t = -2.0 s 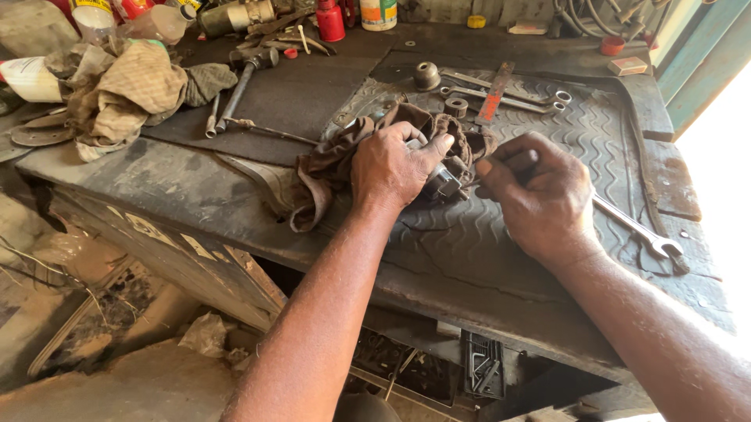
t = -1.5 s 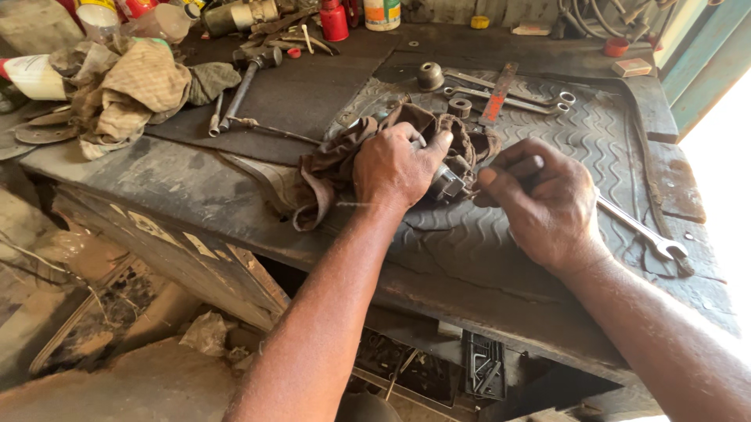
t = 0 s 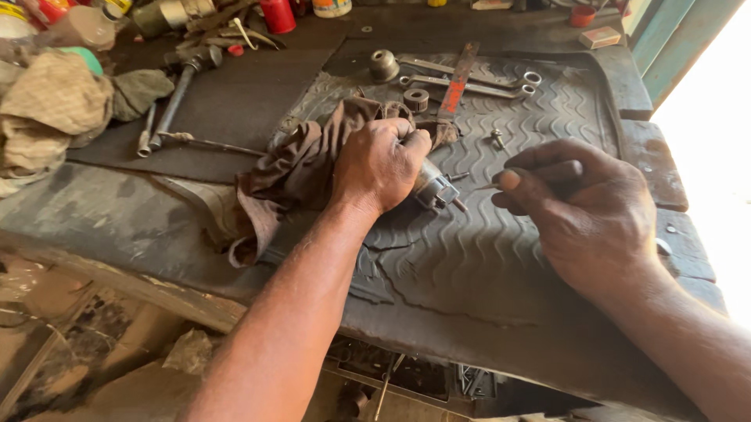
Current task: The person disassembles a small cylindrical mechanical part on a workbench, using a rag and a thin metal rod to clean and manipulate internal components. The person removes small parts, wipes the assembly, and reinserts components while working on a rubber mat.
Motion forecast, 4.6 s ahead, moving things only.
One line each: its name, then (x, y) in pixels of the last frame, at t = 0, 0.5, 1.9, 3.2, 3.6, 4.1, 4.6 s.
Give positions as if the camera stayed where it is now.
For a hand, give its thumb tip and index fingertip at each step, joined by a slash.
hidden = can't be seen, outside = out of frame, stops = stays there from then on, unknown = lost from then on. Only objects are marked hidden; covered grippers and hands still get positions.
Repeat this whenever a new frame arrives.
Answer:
small brown-handled screwdriver: (544, 176) (532, 193) (536, 183) (528, 185) (535, 184) (526, 192) (527, 193)
right hand: (503, 176)/(507, 165) (496, 206)/(504, 192) (499, 189)/(502, 176) (494, 192)/(497, 182) stops

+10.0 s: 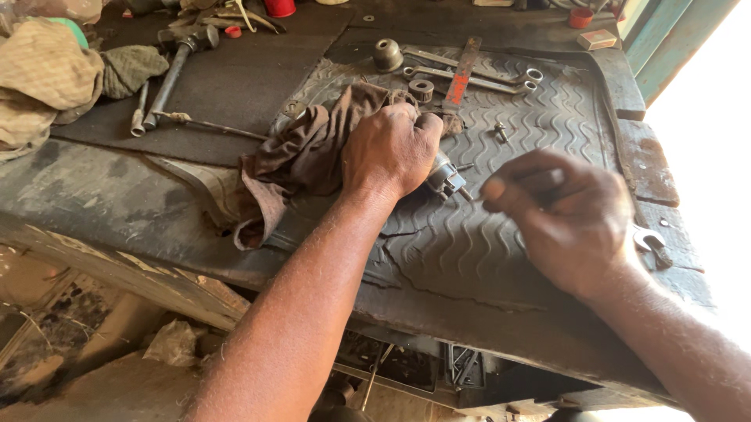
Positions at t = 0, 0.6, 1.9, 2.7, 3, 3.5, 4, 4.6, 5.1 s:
small brown-handled screwdriver: (529, 184) (529, 179) (529, 177) (530, 179) (530, 176) (530, 167) (534, 163) (486, 158) (487, 155)
right hand: (498, 181)/(502, 179) (496, 182)/(502, 176) (494, 178)/(499, 174) (491, 188)/(502, 182) (492, 181)/(499, 176) (524, 162)/(519, 159) (541, 156)/(535, 148) (485, 160)/(480, 138) (496, 157)/(493, 144)

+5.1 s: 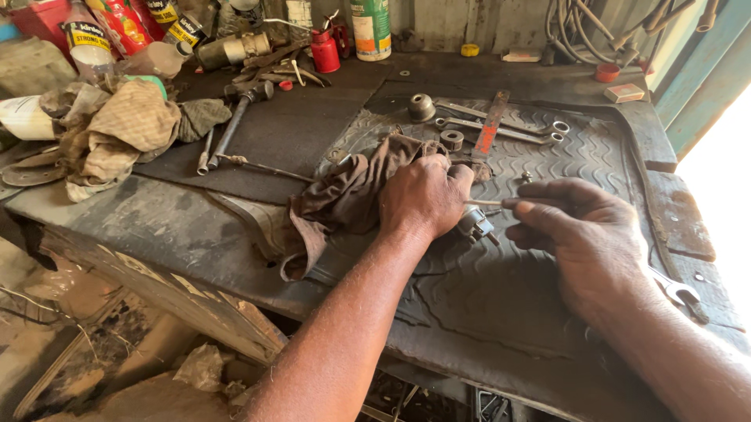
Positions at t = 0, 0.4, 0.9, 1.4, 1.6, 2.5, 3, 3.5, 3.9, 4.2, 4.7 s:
cylindrical metal solenoid: (471, 219) (465, 217) (459, 228) (470, 226) (472, 225) (458, 232) (468, 242) (462, 233) (466, 225) stops
small brown-handled screwdriver: (516, 203) (641, 170) (517, 215) (527, 218) stops
brown rag: (347, 190) (347, 190) (347, 190) (347, 190) (347, 190) (331, 207) (339, 99) (189, 123) (239, 181) stops
left hand: (462, 165)/(447, 183) (452, 164)/(443, 181) (468, 167)/(451, 182) (481, 186)/(449, 187) (473, 179)/(450, 187) (426, 158)/(416, 157) outside (104, 37)/(83, 40) (328, 105)/(314, 98) (379, 117)/(370, 120) (399, 116)/(389, 117)
right hand: (525, 206)/(522, 194) (628, 168)/(615, 146) (534, 218)/(532, 210) (539, 228)/(538, 218) (560, 183)/(555, 172) (440, 195)/(448, 178) (430, 207)/(436, 167) (450, 199)/(458, 169) (451, 187)/(463, 185) (510, 158)/(506, 150) (519, 164)/(521, 144)

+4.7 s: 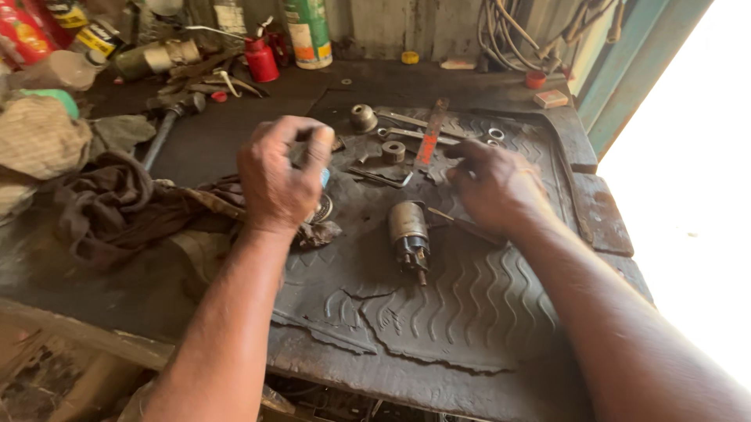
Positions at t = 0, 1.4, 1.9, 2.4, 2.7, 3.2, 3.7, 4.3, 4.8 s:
cylindrical metal solenoid: (410, 232) (410, 232) (410, 232) (432, 247) (439, 253) (427, 243) (437, 243) stops
red hacksaw blade: (431, 134) (425, 108) (515, 126) (549, 257) (557, 260) (569, 201) (544, 234) (541, 233) (540, 229)
left hand: (331, 130)/(321, 131) (401, 128)/(390, 132) (421, 155)/(422, 161) (464, 203)/(448, 204) (469, 211)/(452, 209) (458, 201)/(434, 194) (452, 207)/(442, 201) stops
right hand: (455, 173)/(457, 152) (444, 154)/(452, 149) (449, 151)/(446, 146) (484, 272)/(484, 256) (502, 280)/(499, 271) (518, 259)/(517, 248) (491, 266)/(487, 256) (491, 264)/(488, 263) (496, 259)/(491, 251)

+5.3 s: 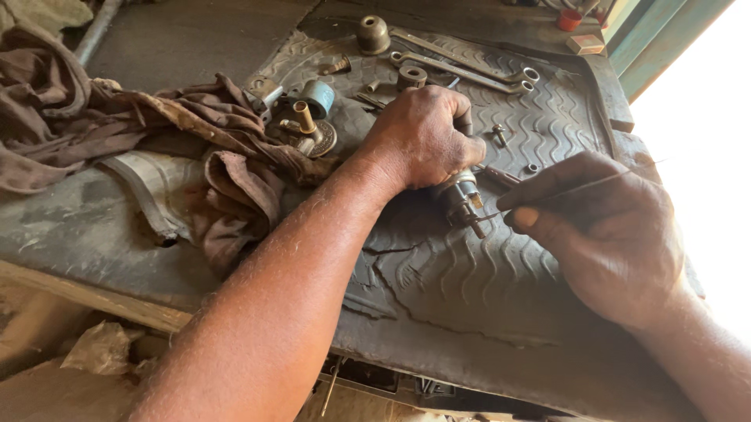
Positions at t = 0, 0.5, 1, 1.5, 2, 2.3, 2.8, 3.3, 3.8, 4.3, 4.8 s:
red hacksaw blade: (587, 185) (585, 192) (612, 189) (614, 193) (624, 172) (625, 169) (627, 168) (633, 172) (629, 168) (636, 183) (631, 167)
left hand: (475, 150)/(459, 143) (476, 149)/(459, 143) (476, 147)/(460, 139) (474, 145)/(461, 132) (470, 120)/(459, 113) (467, 118)/(468, 119) (476, 116)/(470, 119) stops
right hand: (522, 223)/(516, 227) (519, 220)/(513, 218) (516, 224)/(511, 222) (523, 203)/(529, 197) (532, 187)/(533, 189) (530, 185)/(530, 188) (525, 192)/(526, 193) (543, 188)/(542, 190) (530, 189)/(530, 193) (520, 199)/(529, 198) (540, 187)/(540, 188)

